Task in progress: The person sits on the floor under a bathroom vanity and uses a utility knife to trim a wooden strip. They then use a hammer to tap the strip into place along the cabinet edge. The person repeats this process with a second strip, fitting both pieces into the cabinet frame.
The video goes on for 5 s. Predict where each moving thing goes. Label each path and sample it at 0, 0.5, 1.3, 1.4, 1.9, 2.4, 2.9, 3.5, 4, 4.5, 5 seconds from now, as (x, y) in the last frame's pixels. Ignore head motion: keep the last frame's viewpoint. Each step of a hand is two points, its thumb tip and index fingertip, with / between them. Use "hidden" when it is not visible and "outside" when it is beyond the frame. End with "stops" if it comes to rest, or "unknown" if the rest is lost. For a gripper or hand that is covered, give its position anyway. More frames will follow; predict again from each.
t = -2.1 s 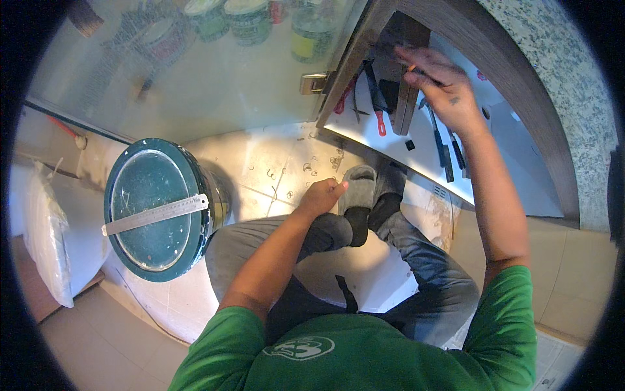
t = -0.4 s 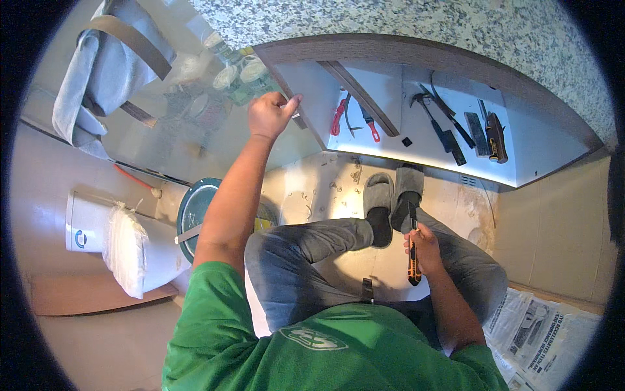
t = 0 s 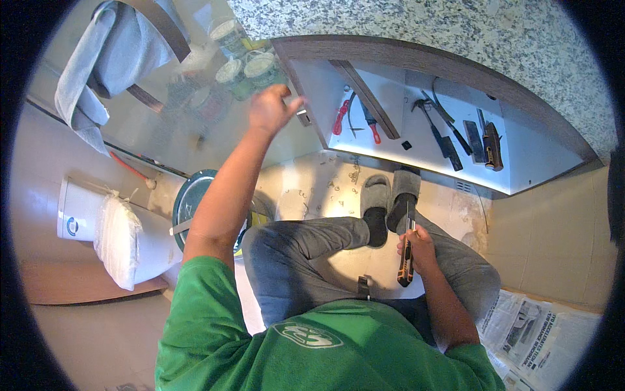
orange and black utility knife: (406, 250) (418, 252) (416, 257) (415, 257) (412, 242) (428, 203) (424, 127) (414, 140) stops
wooden sanding block with dark sandpaper: (475, 142) (475, 142) (475, 142) (475, 142) (475, 142) (475, 142) (475, 142) (475, 142) (475, 142) (481, 131) (464, 191)
left hand: (307, 101)/(287, 103) (383, 257)/(385, 258) unknown
right hand: (409, 230)/(406, 229) (422, 227)/(418, 228) (422, 226)/(419, 226) (423, 226)/(421, 226) (419, 229)/(418, 226) (433, 183)/(429, 184) (422, 138)/(429, 133) (454, 133)/(462, 127) (474, 140)/(486, 126) (479, 138)/(486, 129) (475, 181)/(465, 183)

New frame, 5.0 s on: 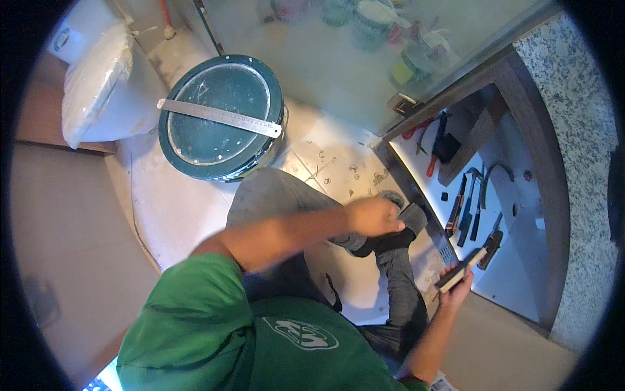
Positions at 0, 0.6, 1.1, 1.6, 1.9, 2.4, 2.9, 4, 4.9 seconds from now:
wooden sanding block with dark sandpaper: (461, 270) (420, 226) (427, 143) (422, 118) (461, 96) (467, 89) (454, 90) (455, 97) (448, 46)
left hand: (397, 228)/(383, 222) (367, 163)/(364, 153) (354, 167)/(358, 153) (347, 172)/(353, 155) (346, 171)/(352, 155) (346, 173)/(350, 157) (348, 173)/(354, 156) stops
right hand: (470, 267)/(459, 260) (464, 222)/(431, 198) (444, 138)/(450, 144) (416, 117)/(433, 126) (447, 98)/(475, 112) (452, 92)/(477, 107) (455, 98)/(471, 109) (480, 118)/(465, 113) (478, 64)/(465, 73)

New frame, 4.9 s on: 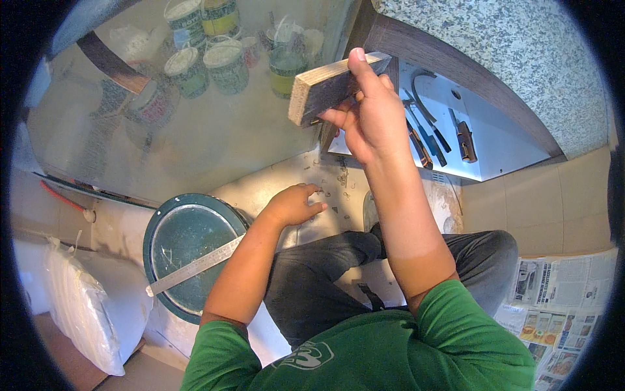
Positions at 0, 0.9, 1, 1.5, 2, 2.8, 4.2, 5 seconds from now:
wooden sanding block with dark sandpaper: (335, 87) (336, 78) (356, 74) (337, 84) (360, 123) (351, 94) (339, 162) (337, 127)
left hand: (325, 207)/(316, 189) (324, 207)/(316, 189) (325, 207)/(317, 190) (323, 207)/(315, 191) (322, 206)/(313, 189) (323, 206)/(315, 188) (319, 222)/(313, 211) (319, 214)/(311, 199)
right hand: (356, 53)/(349, 65) (373, 42)/(343, 53) (385, 44)/(354, 52) (369, 50)/(346, 61) (380, 98)/(370, 98) (363, 70)/(358, 76) (338, 159)/(364, 128) (338, 117)/(359, 105)

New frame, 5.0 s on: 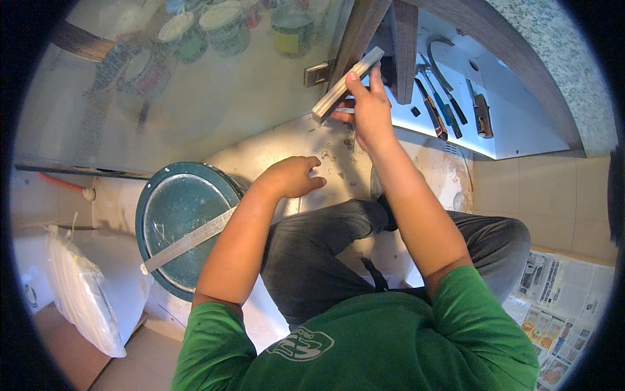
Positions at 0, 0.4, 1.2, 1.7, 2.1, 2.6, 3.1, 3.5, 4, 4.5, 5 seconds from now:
wooden sanding block with dark sandpaper: (347, 85) (348, 87) (410, 84) (390, 26) (389, 17) (367, 72) (357, 89) (358, 149) (343, 134) (330, 132) (322, 126)
left hand: (324, 181)/(316, 164) (324, 185)/(317, 167) (325, 184)/(318, 167) (325, 182)/(318, 166) (327, 183)/(318, 166) (326, 182)/(317, 165) (327, 182)/(317, 165) (327, 184)/(316, 169) (322, 184)/(315, 166) (324, 184)/(316, 167) (320, 193)/(313, 190)
right hand: (348, 73)/(373, 63) (349, 78)/(371, 67) (392, 98)/(420, 67) (388, 37)/(405, 18) (390, 25)/(403, 13) (367, 74)/(384, 62) (355, 97)/(372, 84) (350, 153)/(358, 134) (356, 122)/(341, 124) (335, 124)/(338, 115) (328, 116)/(331, 110)

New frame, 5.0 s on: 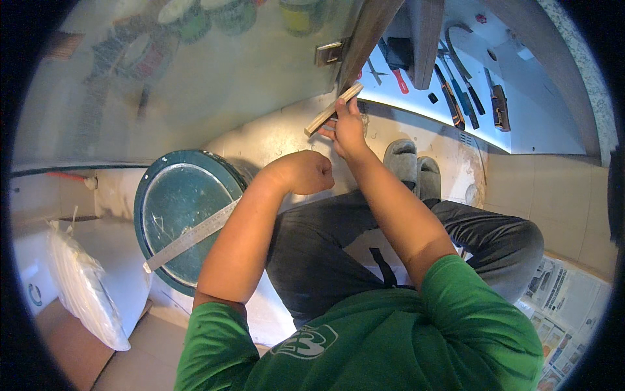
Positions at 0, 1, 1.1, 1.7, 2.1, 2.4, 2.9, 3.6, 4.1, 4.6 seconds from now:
wooden sanding block with dark sandpaper: (333, 109) (332, 107) (330, 106) (336, 92) (341, 82) (337, 73) (336, 71) (348, 114) (337, 106) (329, 105)
right hand: (339, 100)/(343, 93) (337, 96)/(357, 93) (336, 95)/(357, 93) (344, 79)/(363, 80) (355, 69)/(369, 70) (349, 61)/(364, 59) (342, 59)/(378, 60) (349, 106)/(366, 93) (339, 97)/(360, 87) (333, 94)/(356, 87)

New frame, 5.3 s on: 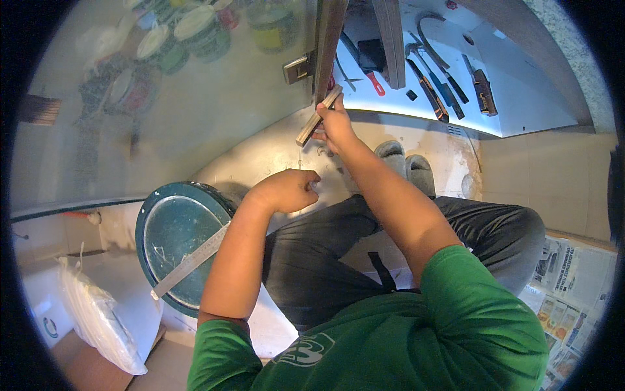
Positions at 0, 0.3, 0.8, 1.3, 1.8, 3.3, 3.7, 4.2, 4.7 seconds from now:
wooden sanding block with dark sandpaper: (318, 115) (311, 102) (319, 80) (337, 48) (328, 71) (367, 27) (360, 24) (356, 2) (346, 22)
right hand: (317, 105)/(338, 95) (311, 90)/(340, 71) (323, 60)/(332, 42) (337, 27)/(333, 19) (325, 56)/(351, 34) (361, 19)/(364, 18) (353, 30)/(371, 19) outside (348, 25)/(361, 12)

